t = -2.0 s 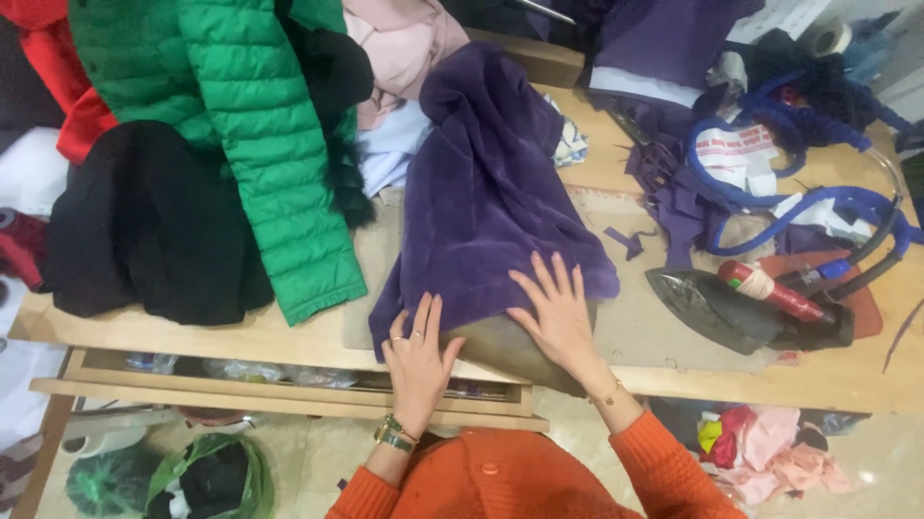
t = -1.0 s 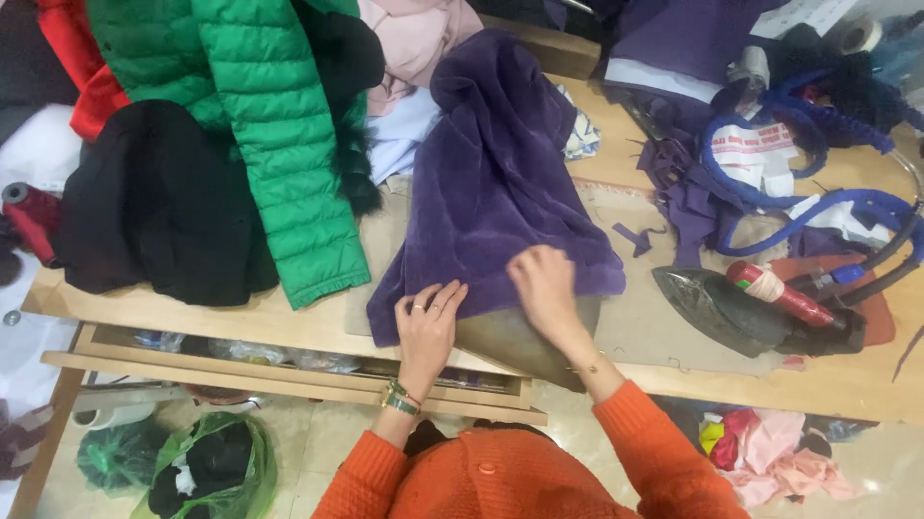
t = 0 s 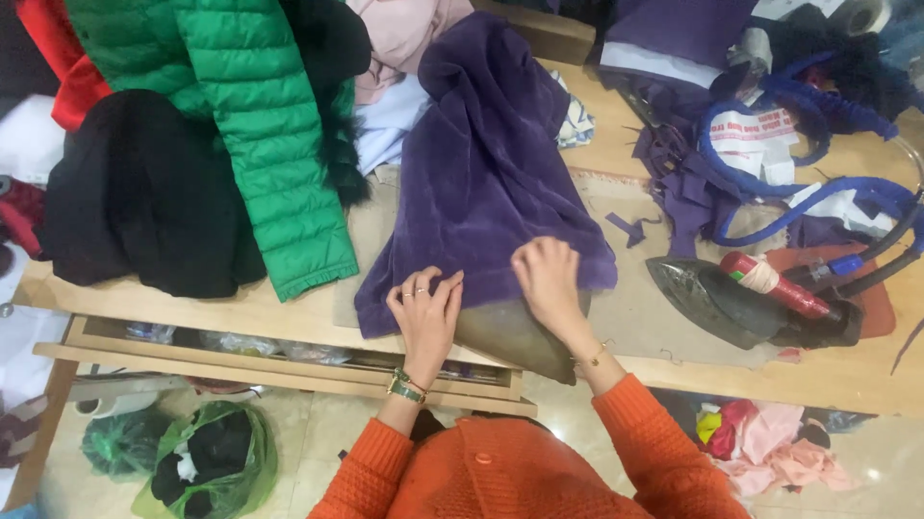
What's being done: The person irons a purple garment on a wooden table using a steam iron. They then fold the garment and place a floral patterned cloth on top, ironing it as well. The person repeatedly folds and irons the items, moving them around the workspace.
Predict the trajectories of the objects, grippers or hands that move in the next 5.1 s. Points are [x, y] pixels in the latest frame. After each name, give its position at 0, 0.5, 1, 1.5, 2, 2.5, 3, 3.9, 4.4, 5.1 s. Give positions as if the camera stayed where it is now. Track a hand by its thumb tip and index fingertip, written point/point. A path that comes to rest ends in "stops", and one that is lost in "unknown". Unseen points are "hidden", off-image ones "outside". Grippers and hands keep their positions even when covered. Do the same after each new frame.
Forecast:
purple velour garment: [485, 187] [489, 185] [506, 186] [500, 179] [508, 173] [485, 183] [480, 180] [484, 180] [501, 180] [522, 201]
left hand: [457, 285]/[459, 277] [475, 306]/[495, 288] [532, 316]/[509, 293] [557, 318]/[545, 267] [533, 299]/[525, 267] [387, 303]/[376, 301] [387, 302]/[367, 291] [493, 313]/[480, 272] [518, 273]/[518, 264] [566, 296]/[560, 254]
right hand: [513, 262]/[517, 263] [575, 275]/[568, 247] [604, 304]/[602, 275] [615, 240]/[617, 242] [547, 269]/[536, 254] [499, 275]/[496, 269] [485, 275]/[487, 270] [511, 273]/[512, 260] [540, 273]/[543, 255] [574, 275]/[571, 245]

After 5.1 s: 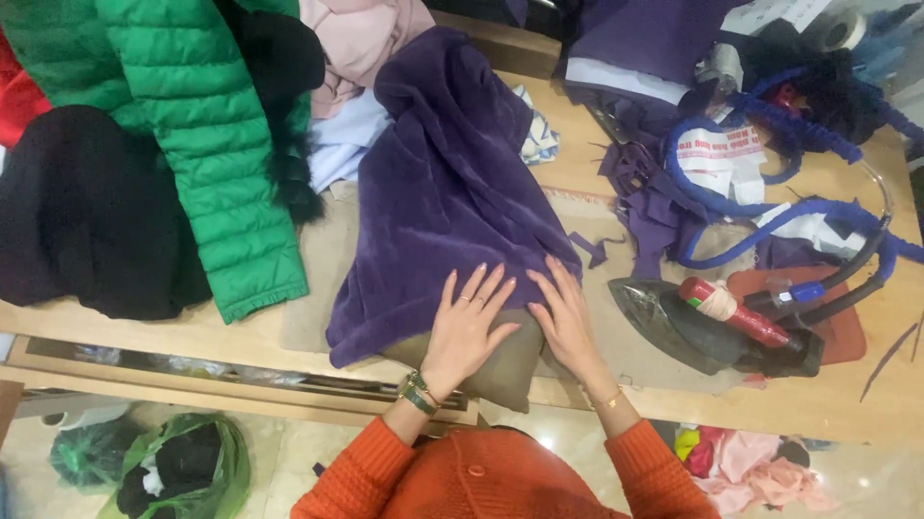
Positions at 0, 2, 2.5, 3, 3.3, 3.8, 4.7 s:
purple velour garment: [448, 202] [448, 202] [448, 202] [446, 234] [436, 233] [437, 247] [431, 245]
blue and white floral cloth: [539, 137] [676, 100] [689, 69] [521, 218] stops
left hand: [520, 324]/[515, 280] [479, 331]/[449, 289] [470, 338]/[450, 296] [362, 272]/[355, 283] [331, 292]/[336, 295] [450, 331]/[446, 285] [389, 326]/[384, 299]
right hand: [532, 300]/[530, 269] [751, 50]/[749, 53] [684, 119]/[691, 96] [483, 284]/[511, 245] [505, 273]/[508, 252] [516, 271]/[511, 248] [467, 293]/[466, 290]

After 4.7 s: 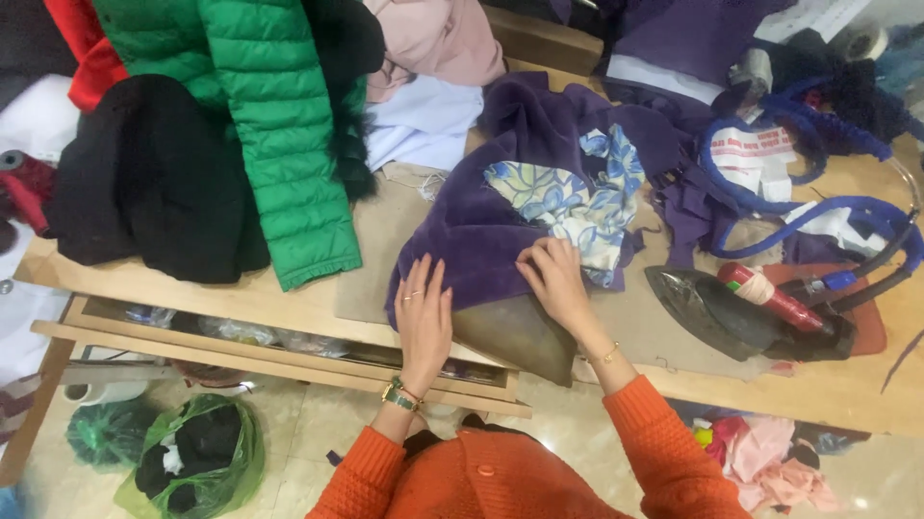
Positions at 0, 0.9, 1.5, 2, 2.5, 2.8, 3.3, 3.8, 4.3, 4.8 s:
purple velour garment: [513, 202] [517, 200] [516, 197] [530, 196] stops
blue and white floral cloth: [575, 202] [575, 202] [575, 202] [575, 202] [575, 202] [579, 199] [798, 348] [599, 391] [557, 328] [527, 304]
left hand: [450, 289]/[445, 264] [457, 276]/[456, 267] [544, 312]/[538, 263] [546, 316]/[547, 269] [553, 329]/[557, 278] [555, 333]/[551, 280] [553, 344]/[549, 294] [553, 388]/[569, 390] [485, 332]/[480, 335] [478, 313]/[457, 284]
right hand: [520, 264]/[520, 262] [560, 266]/[563, 257] [572, 257]/[575, 251] [564, 290]/[566, 293] [576, 320]/[566, 285] [597, 261]/[632, 243] [905, 404]/outside [637, 381]/[614, 372] [653, 275]/[636, 295] [532, 277]/[520, 267]

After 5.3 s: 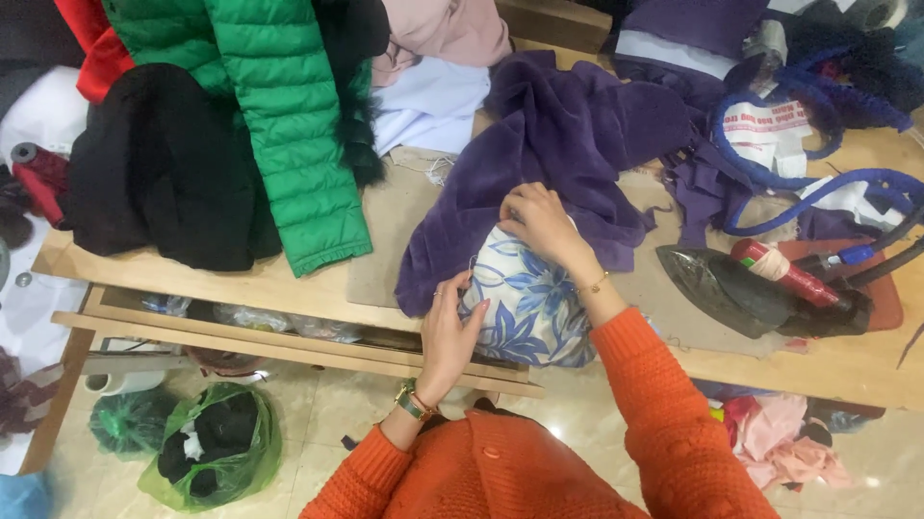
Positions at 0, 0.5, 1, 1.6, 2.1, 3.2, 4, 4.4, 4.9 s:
blue and white floral cloth: [527, 291] [539, 314] [647, 424] [534, 310] [523, 293] [597, 88] [519, 231] stops
left hand: [485, 303]/[469, 274] [565, 351]/[561, 346] [526, 409]/[528, 407] [454, 248]/[451, 250] [425, 329]/[405, 314] [302, 24]/outside [453, 322]/[438, 296] [526, 290]/[514, 249] [452, 306]/[432, 270]
right hand: [502, 226]/[505, 223] [599, 327]/[602, 328] [777, 481]/[754, 442] [607, 217]/[620, 201] [657, 252]/[666, 228] unknown

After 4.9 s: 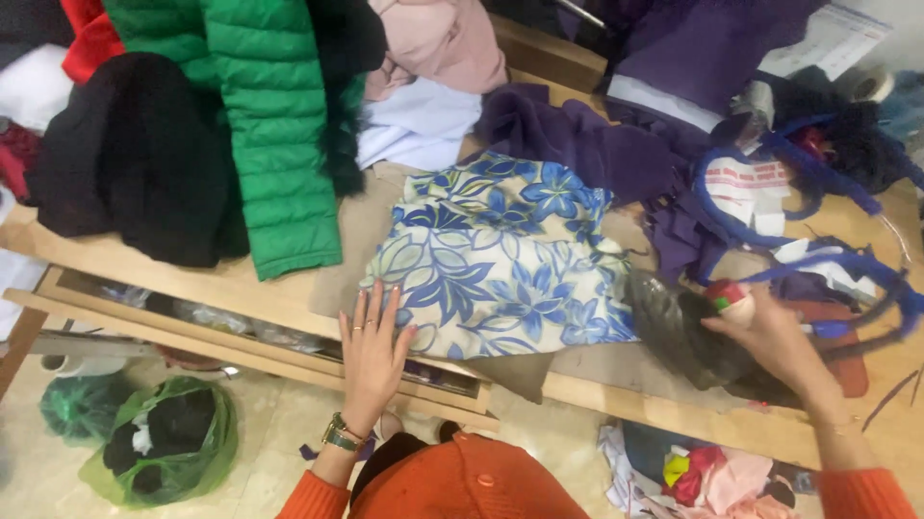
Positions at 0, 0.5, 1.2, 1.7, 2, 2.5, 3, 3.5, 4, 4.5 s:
steam iron with red handle: [719, 337] [501, 288] [635, 301] [453, 301] [596, 279] [506, 286] [577, 284] [503, 289] [686, 350] [839, 369]
left hand: [411, 328]/[397, 288] [382, 369]/[362, 332] [393, 356]/[375, 322] [376, 363]/[351, 333] [389, 352]/[366, 320] [375, 358]/[347, 327] [411, 363]/[372, 324] [418, 354]/[373, 316] [426, 353]/[428, 328] [461, 375]/[461, 345]
right hand: [706, 323]/[724, 299] [466, 284]/[489, 259] [603, 274]/[627, 271] [397, 307]/[425, 265] [553, 262]/[571, 248] [459, 303]/[477, 258] [536, 267]/[556, 247] [448, 293]/[471, 259] [647, 318]/[658, 333] [847, 348]/[846, 338]

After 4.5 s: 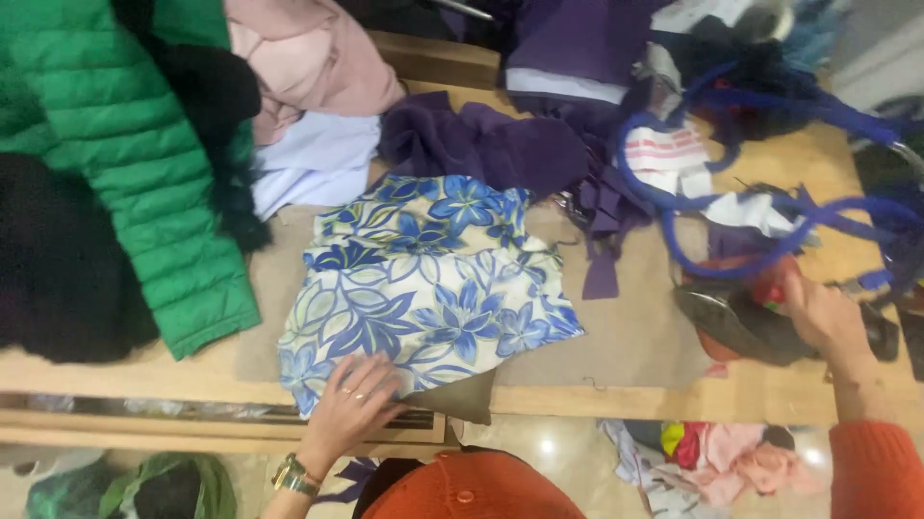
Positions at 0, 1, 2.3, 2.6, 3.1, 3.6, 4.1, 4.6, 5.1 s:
purple velour garment: [484, 147] [454, 220] [468, 218] [470, 216] [471, 216] [472, 215] [471, 215] [470, 215] [481, 212]
steam iron with red handle: [780, 320] [717, 335] stops
left hand: [406, 409]/[397, 381] [318, 322]/[310, 280] [364, 337]/[356, 332] [366, 335]/[354, 331] [382, 332]/[366, 328] [375, 328]/[365, 345] [369, 334]/[363, 323] [396, 347]/[389, 319] [401, 353]/[390, 320]
right hand: [788, 293]/[786, 284] [546, 298]/[521, 312] [425, 313]/[421, 305] [418, 316]/[410, 300] [419, 319]/[409, 296] [406, 318]/[407, 299] [398, 319]/[408, 302] [394, 255]/[385, 248] [362, 255]/[364, 244]

